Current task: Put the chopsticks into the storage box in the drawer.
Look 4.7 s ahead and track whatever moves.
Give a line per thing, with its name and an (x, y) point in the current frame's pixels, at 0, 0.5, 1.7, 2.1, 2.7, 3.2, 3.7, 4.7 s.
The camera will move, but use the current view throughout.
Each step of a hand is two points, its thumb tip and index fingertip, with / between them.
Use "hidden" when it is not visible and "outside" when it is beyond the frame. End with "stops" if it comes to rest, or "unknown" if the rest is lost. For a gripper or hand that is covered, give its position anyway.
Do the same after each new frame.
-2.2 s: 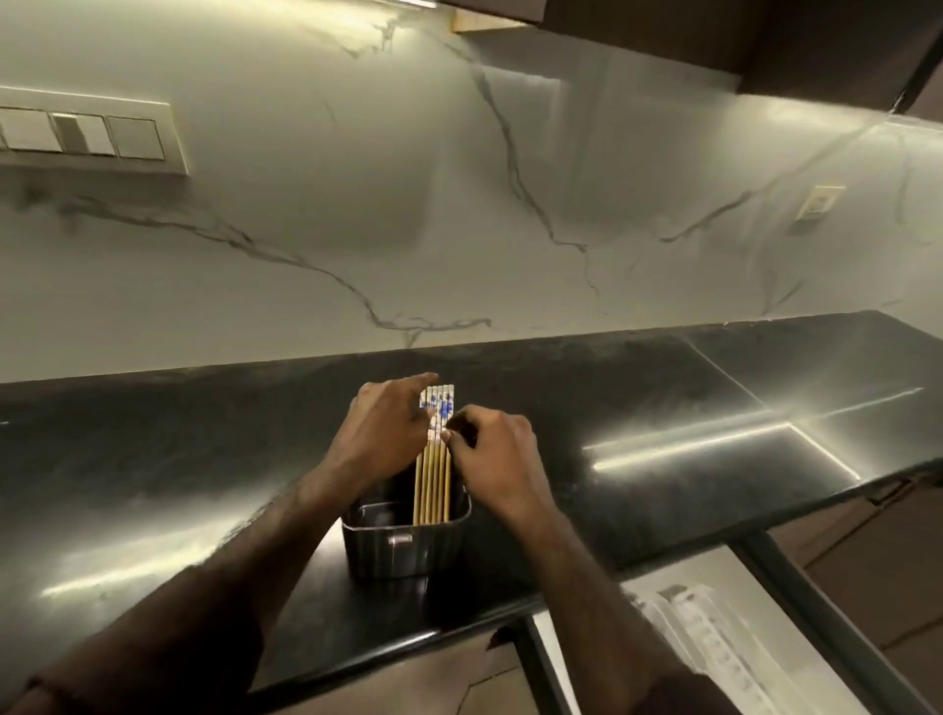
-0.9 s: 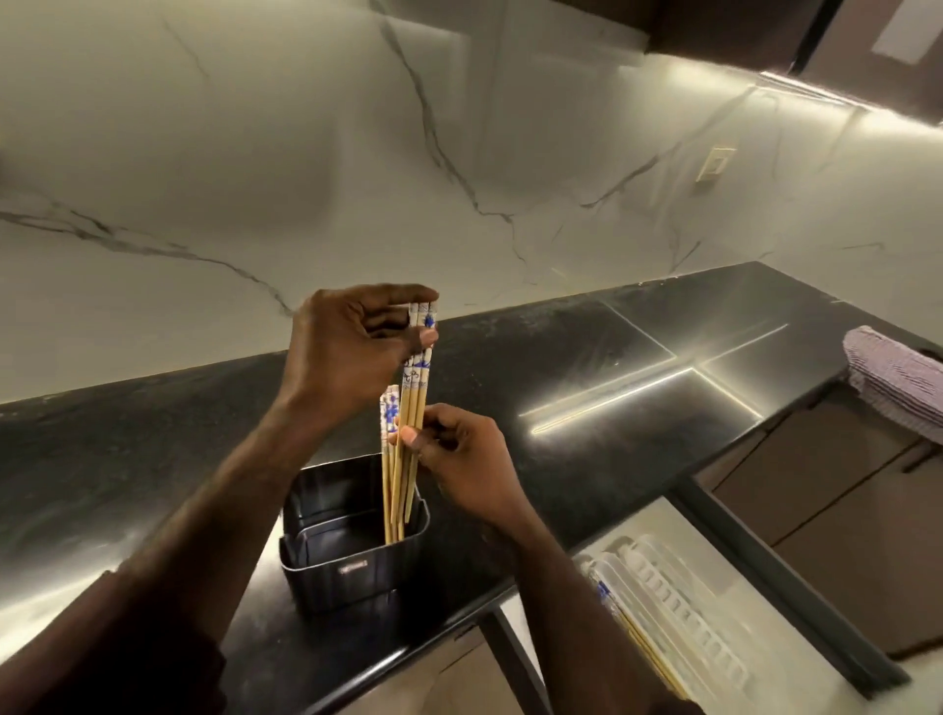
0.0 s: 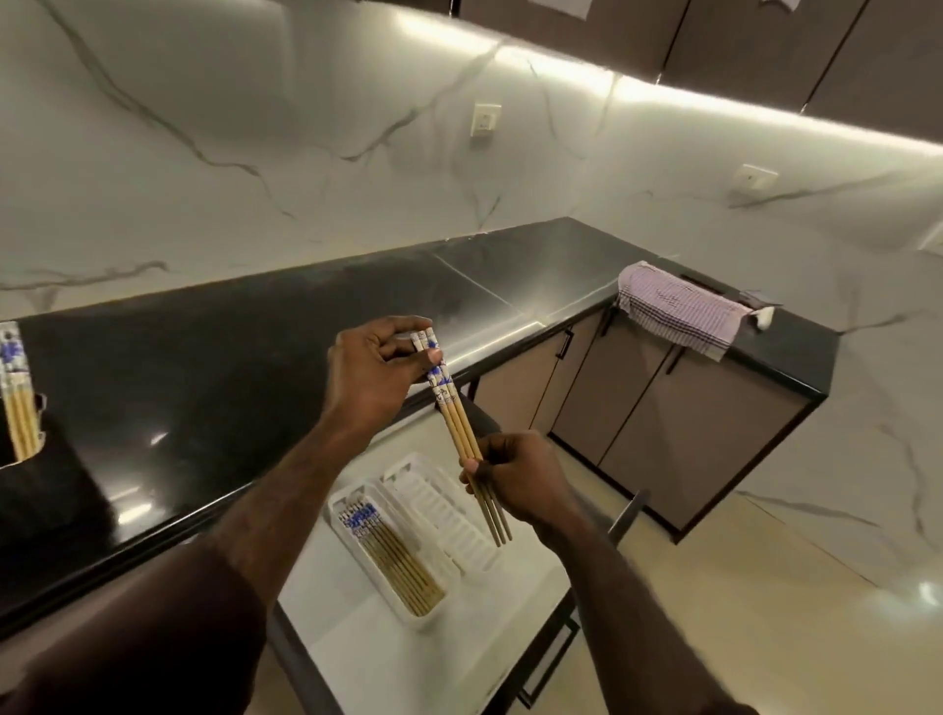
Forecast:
bunch of wooden chopsticks with blue-white tops: (461, 436) (463, 468) (436, 524) (438, 528) stops
left hand: (438, 358)/(432, 325) (438, 424)/(429, 401) (421, 503)/(426, 499) (423, 511)/(430, 505) (445, 465)/(455, 454) (390, 390)/(400, 369) (33, 319)/(46, 273) (15, 345)/(25, 317)
right hand: (465, 459)/(461, 462) (469, 484)/(468, 492) (446, 525)/(446, 521) (439, 531)/(445, 517) (466, 466)/(467, 454) (433, 387)/(433, 378) (94, 314)/(94, 292) (12, 368)/(11, 362)

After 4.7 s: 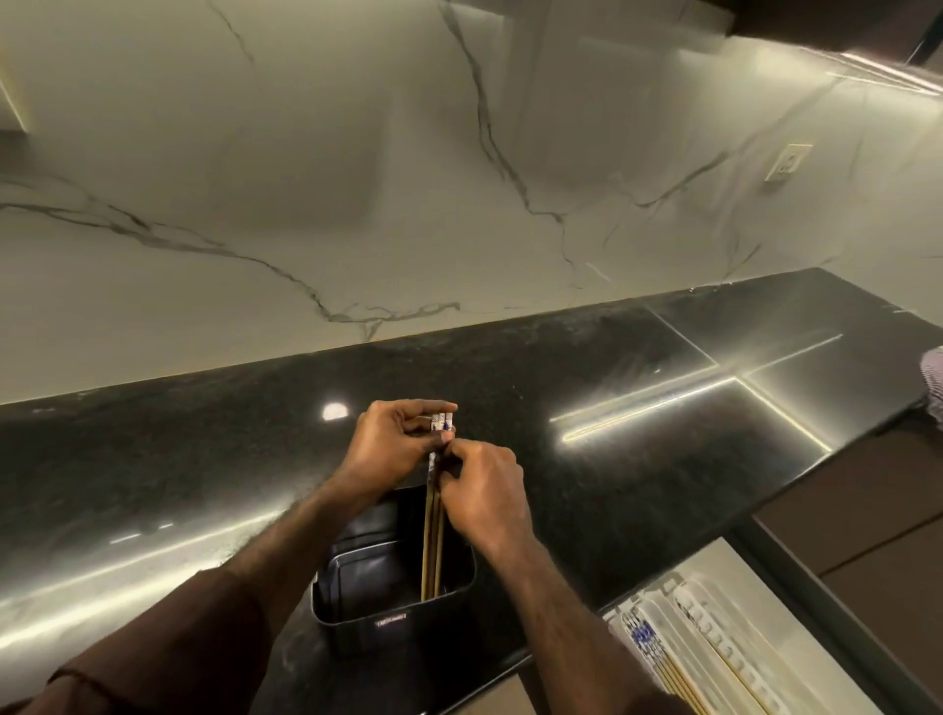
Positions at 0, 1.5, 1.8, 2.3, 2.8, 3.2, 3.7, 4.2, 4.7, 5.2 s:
bunch of wooden chopsticks with blue-white tops: (435, 509) outside outside (820, 673) (754, 652) (740, 670) (742, 687) (755, 699) (807, 711) (807, 711)
left hand: (449, 440)/(455, 409) outside (902, 581)/(896, 562) (782, 603)/(756, 565) (747, 630)/(716, 591) (723, 644)/(708, 604) (731, 654)/(708, 611) (743, 669)/(725, 639) (820, 645)/(799, 597) outside
right hand: (443, 463)/(435, 452) outside (926, 698)/(927, 711) (813, 683)/(814, 692) (757, 661)/(758, 658) (749, 673)/(742, 669) (741, 690)/(732, 659) (758, 687)/(747, 672) (846, 665)/(833, 630) outside

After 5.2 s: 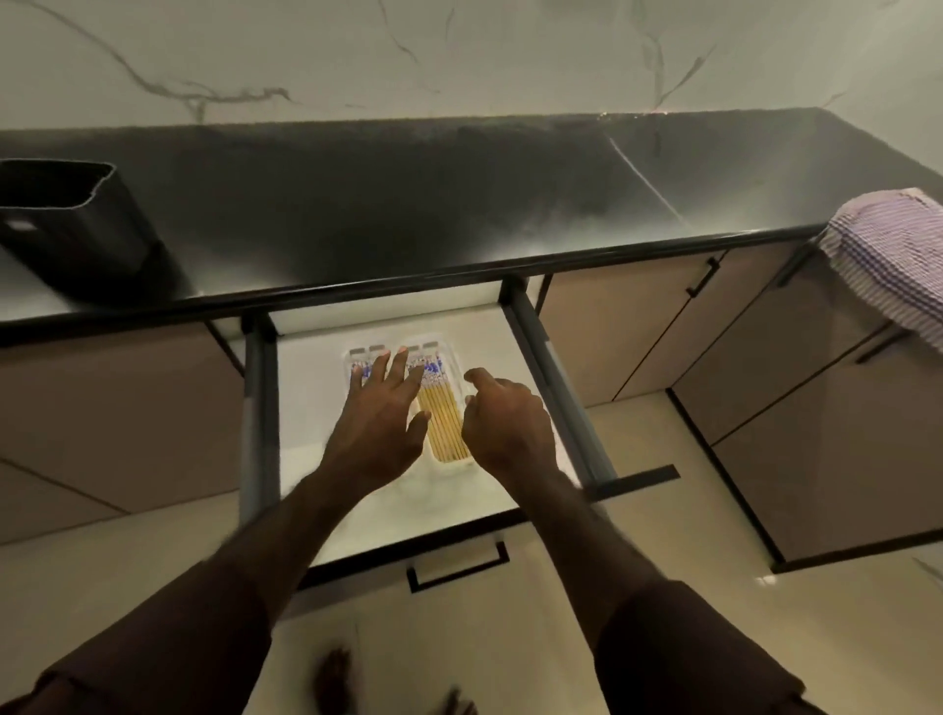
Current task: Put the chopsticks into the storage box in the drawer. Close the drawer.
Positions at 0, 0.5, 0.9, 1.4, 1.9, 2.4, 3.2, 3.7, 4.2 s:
brown drawer with white interior and black handle: (427, 435) (427, 435) (427, 435) (417, 429) (420, 425) (408, 383) (400, 351) stops
left hand: (431, 405)/(420, 352) (384, 598)/(345, 518) (394, 679)/(348, 596) (373, 645)/(318, 595) (395, 590)/(338, 543) (358, 506)/(303, 458) (333, 369)/(280, 322) (333, 326)/(283, 281) (338, 315)/(291, 267)
right hand: (461, 397)/(464, 371) (431, 546)/(432, 509) (454, 620)/(455, 593) (458, 614)/(461, 572) (460, 593)/(461, 579) (450, 522)/(446, 507) (419, 400)/(420, 397) (410, 361)/(411, 360) (408, 338)/(408, 333)

